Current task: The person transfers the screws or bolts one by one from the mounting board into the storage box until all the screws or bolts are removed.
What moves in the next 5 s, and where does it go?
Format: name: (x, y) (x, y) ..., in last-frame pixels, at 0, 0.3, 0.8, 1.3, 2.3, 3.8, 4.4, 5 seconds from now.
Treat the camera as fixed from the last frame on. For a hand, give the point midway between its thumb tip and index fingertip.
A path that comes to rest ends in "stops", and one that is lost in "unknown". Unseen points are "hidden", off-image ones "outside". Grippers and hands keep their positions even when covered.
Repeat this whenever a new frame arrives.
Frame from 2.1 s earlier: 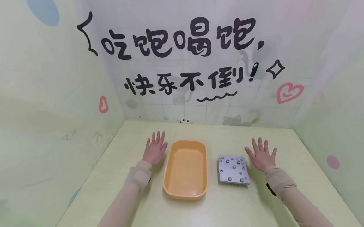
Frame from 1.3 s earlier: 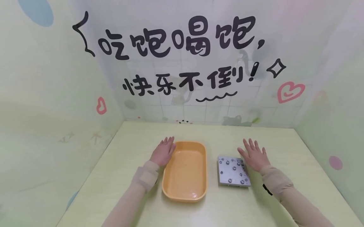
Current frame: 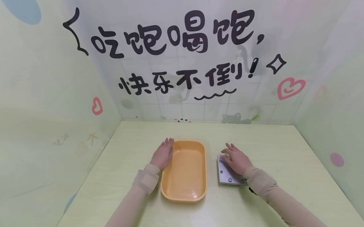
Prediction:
small dark metal screw: (223, 158) (223, 158) (223, 158) (223, 157) (220, 153) (195, 144) (182, 151) (178, 157)
right hand: (216, 155) (217, 158) (217, 159) (217, 158) (218, 150) (193, 142) (180, 149) (176, 154)

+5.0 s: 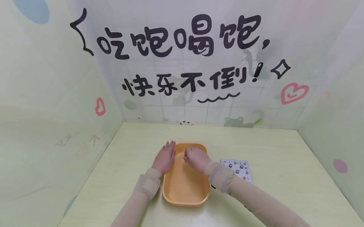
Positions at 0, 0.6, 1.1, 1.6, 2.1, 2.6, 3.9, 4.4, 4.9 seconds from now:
small dark metal screw: (184, 161) (185, 165) (187, 170) (177, 167) stops
right hand: (180, 157) (181, 162) (182, 164) (182, 164) (183, 161) (195, 152) (231, 163) stops

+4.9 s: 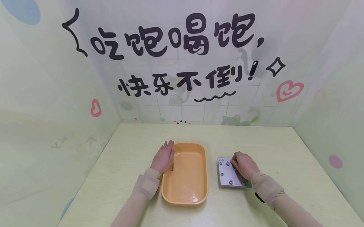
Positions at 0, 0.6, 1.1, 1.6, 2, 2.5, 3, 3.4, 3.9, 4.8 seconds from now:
small dark metal screw: (232, 161) (232, 160) (232, 158) (229, 150) (221, 145) (213, 145) (202, 147) (191, 154) (184, 161) (185, 165)
right hand: (227, 162) (228, 159) (229, 156) (225, 148) (218, 143) (209, 143) (197, 145) (186, 152) (181, 159) (180, 164)

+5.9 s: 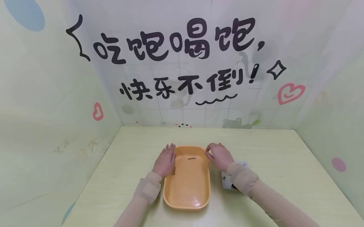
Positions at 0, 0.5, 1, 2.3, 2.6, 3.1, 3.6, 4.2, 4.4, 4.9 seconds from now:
small dark metal screw: (245, 165) (245, 165) (245, 165) (244, 165) (244, 164) (245, 161) (242, 157) (231, 149) (224, 147) (207, 144)
right hand: (202, 153) (226, 152) (236, 161) (239, 166) (239, 165) (242, 159) (238, 154) (227, 146) (220, 144) (203, 142)

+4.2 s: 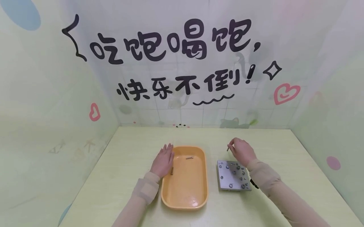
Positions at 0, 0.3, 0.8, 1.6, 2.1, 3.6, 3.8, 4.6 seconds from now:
small dark metal screw: (228, 149) (221, 147) (204, 144) (184, 158) (182, 163) (175, 173) stops
right hand: (225, 146) (217, 144) (201, 142) (179, 155) (177, 158) (181, 157) (190, 151) (216, 160)

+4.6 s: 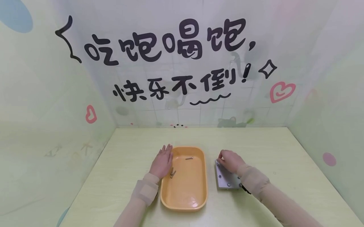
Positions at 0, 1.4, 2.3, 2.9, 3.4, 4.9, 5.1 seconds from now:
round-headed metal bolt: (218, 165) (218, 165) (208, 153) (189, 155) (180, 160) (175, 174) (175, 174)
right hand: (214, 160) (213, 166) (205, 152) (185, 154) (176, 157) (177, 166) (177, 164)

